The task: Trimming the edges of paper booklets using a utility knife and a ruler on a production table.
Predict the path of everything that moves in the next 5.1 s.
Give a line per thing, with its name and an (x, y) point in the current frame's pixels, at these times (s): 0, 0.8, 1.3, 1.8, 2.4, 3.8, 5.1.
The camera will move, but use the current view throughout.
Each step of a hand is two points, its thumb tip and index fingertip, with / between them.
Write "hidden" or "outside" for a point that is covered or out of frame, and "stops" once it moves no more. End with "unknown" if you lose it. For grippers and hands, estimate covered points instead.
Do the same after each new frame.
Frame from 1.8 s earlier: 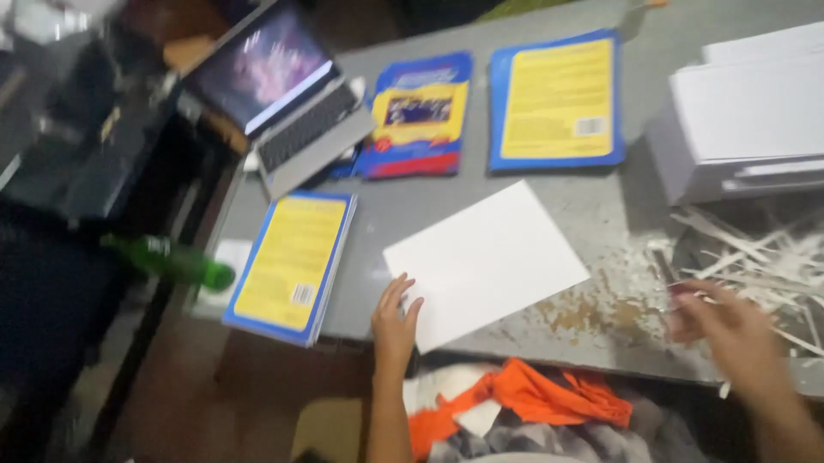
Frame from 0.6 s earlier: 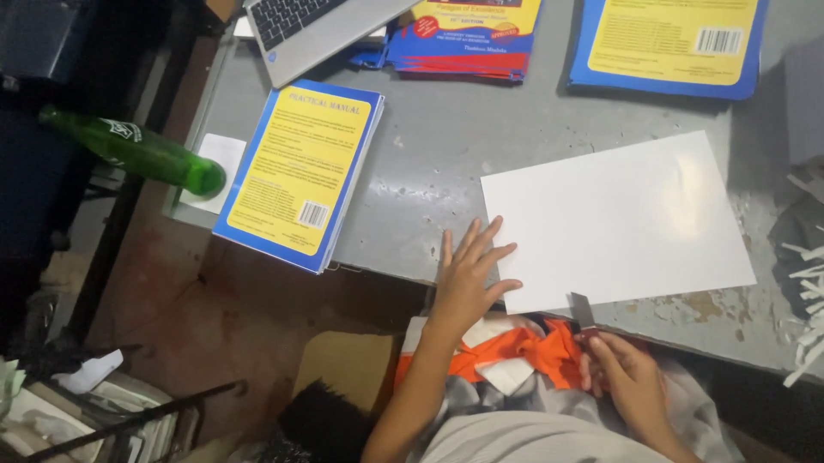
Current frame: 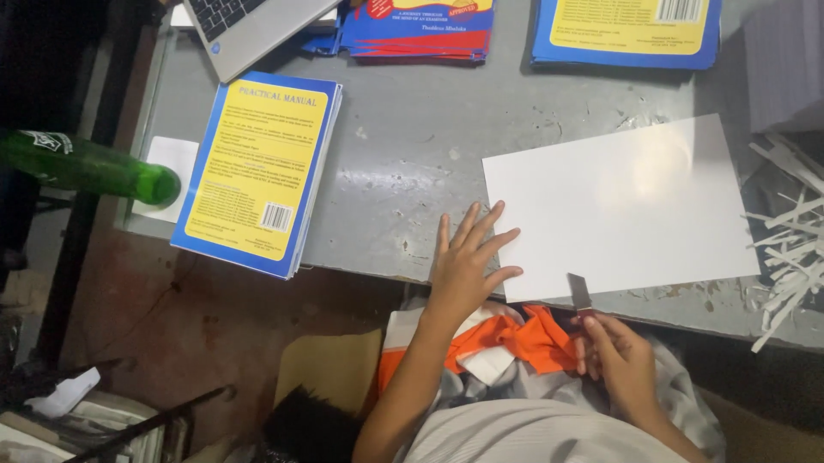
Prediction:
small knife with red handle: (583, 309) (582, 312) (568, 306) (566, 311) (560, 308) (550, 306) (546, 309)
right hand: (588, 320)/(570, 325) (584, 324)/(568, 326) (571, 318)/(559, 323) (570, 323)/(557, 326) (563, 318)/(549, 325) (553, 316)/(540, 324) (549, 321)/(535, 328)

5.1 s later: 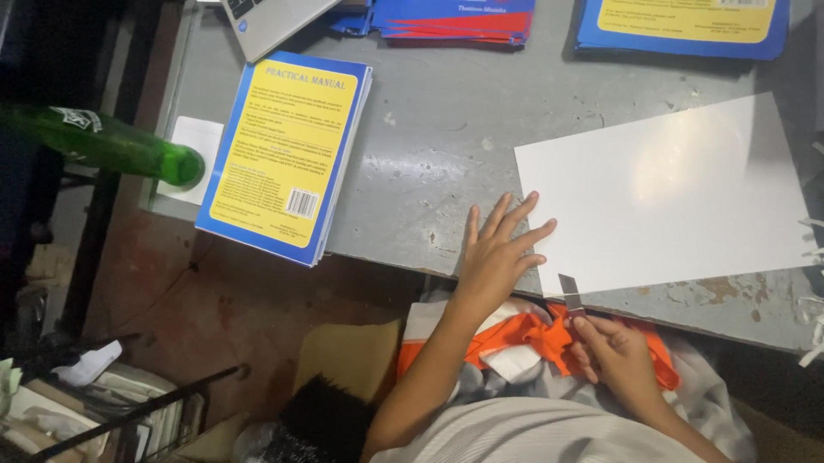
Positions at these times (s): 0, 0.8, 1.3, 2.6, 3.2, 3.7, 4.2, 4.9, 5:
small knife with red handle: (575, 309) (570, 308) (568, 309) (563, 307) (562, 308) (562, 309) (558, 306) (548, 303) (549, 305)
left hand: (542, 261)/(555, 224) (544, 259)/(554, 222) (544, 258)/(554, 222) (546, 257)/(555, 222) (547, 257)/(555, 222) (546, 256)/(555, 223) (548, 257)/(554, 220) (543, 245)/(553, 215) (523, 229)/(534, 211)
right hand: (579, 322)/(562, 328) (572, 321)/(558, 327) (572, 324)/(558, 328) (566, 320)/(558, 341) (565, 322)/(554, 336) (565, 321)/(566, 348) (562, 320)/(553, 314) (559, 318)/(546, 312) (560, 321)/(546, 314)

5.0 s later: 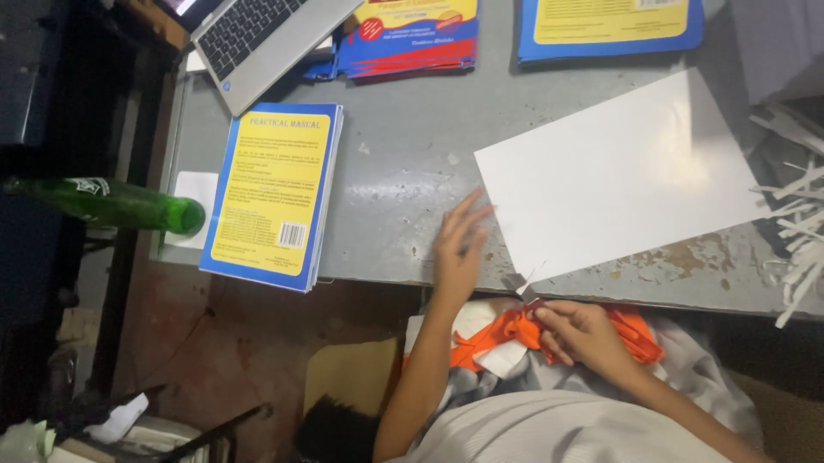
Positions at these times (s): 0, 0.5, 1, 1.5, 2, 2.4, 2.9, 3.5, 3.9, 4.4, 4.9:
front cover sheet with photo and white reverse: (617, 181) (617, 181) (617, 181) (617, 181) (619, 180) (573, 191) (569, 189) (562, 193) (554, 197) (546, 198) (545, 197)
small knife with red handle: (529, 298) (529, 313) (544, 326) (551, 324) (557, 321) (554, 319) (547, 318) (721, 214) (743, 223) stops
orange cloth: (519, 328) (519, 328) (519, 328) (519, 328) (519, 328) (519, 328) (519, 328) (519, 328) (519, 328) (563, 325) (590, 245)
thin white paper trimming: (530, 277) (520, 277) (517, 259) hidden hidden hidden hidden hidden hidden hidden hidden
left hand: (485, 228)/(493, 211) (542, 297)/(531, 276) (536, 260)/(542, 255) outside (546, 214)/(529, 169) (493, 245)/(475, 198) (489, 243)/(472, 200) (480, 240)/(480, 205) (463, 236)/(477, 206) (475, 258)/(470, 220) (475, 257)/(467, 224)
right hand: (541, 312)/(529, 308) (535, 322)/(522, 326) (553, 338)/(547, 348) (552, 332)/(545, 336) (563, 329)/(556, 341) (564, 328)/(549, 327) (558, 327)/(543, 328) (721, 239)/(715, 224) (761, 233)/(811, 217) (640, 328)/(656, 340) (721, 164)/(741, 148)

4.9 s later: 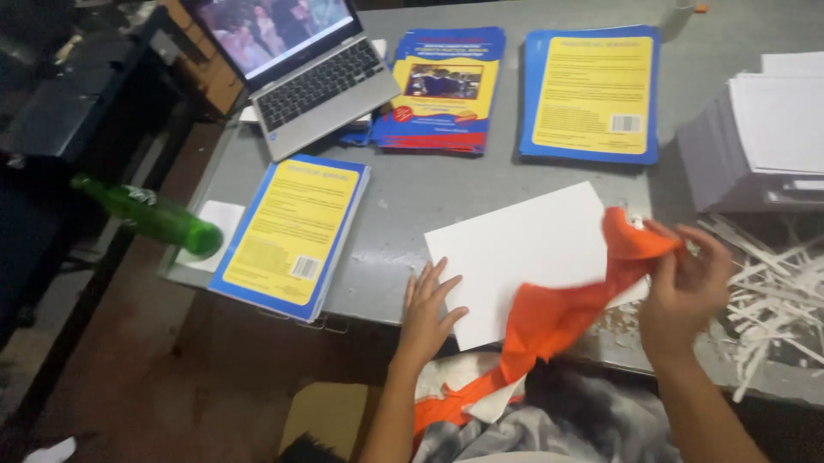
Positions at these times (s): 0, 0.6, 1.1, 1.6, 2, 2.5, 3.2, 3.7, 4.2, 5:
orange cloth: (566, 309) (478, 320) (509, 297) (562, 322) (509, 344) (525, 350) (500, 351) (491, 397) (507, 393) (576, 336)
left hand: (466, 309)/(462, 278) (435, 321)/(456, 268) (467, 307)/(456, 272) (451, 306)/(457, 273) (451, 303)/(458, 271) (451, 306)/(454, 272) (463, 315)/(454, 274) (432, 304)/(359, 261) (462, 350)/(483, 307) (433, 281)/(429, 284)
right hand: (666, 246)/(679, 234) (455, 262)/(457, 225) (514, 247)/(518, 213) (579, 273)/(616, 242) (523, 324)/(519, 293) (585, 327)/(565, 333) (517, 346)/(501, 319) (529, 401)/(511, 399) (547, 397)/(533, 380) (603, 319)/(579, 282)

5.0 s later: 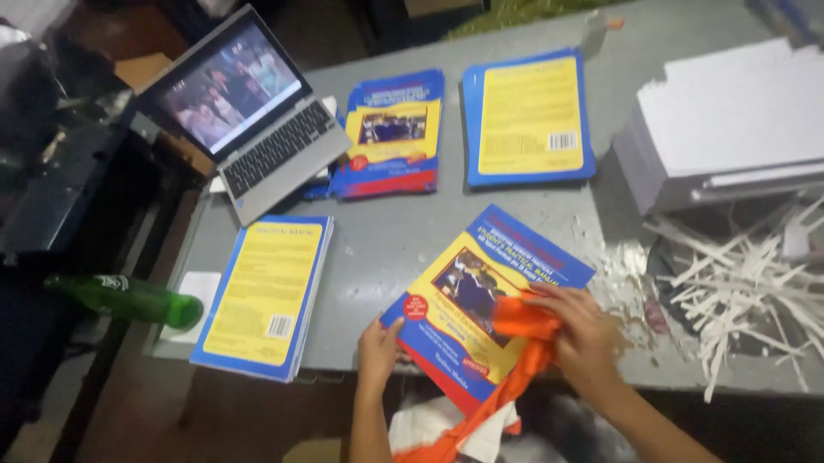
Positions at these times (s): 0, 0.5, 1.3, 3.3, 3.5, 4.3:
front cover sheet with photo and white reverse: (483, 302) (481, 294) (481, 291) (402, 140) stops
orange cloth: (521, 360) (472, 335) (458, 400) hidden hidden (487, 411)
left hand: (403, 319)/(401, 322) (414, 329)/(409, 314) (410, 329)/(406, 318) (282, 164)/(285, 152) (227, 127)/(227, 111) (253, 173)/(241, 151)
right hand: (559, 335)/(529, 302) (451, 299)/(435, 273) (464, 382)/(424, 358) unknown

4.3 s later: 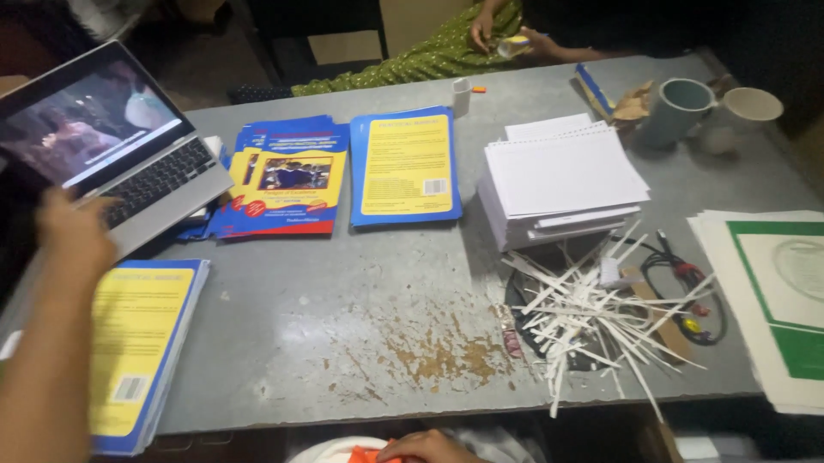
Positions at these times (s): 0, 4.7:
yellow and blue back cover sheet: (126, 350) (141, 320)
left hand: (115, 215)/(100, 190) (106, 450)/(122, 430)

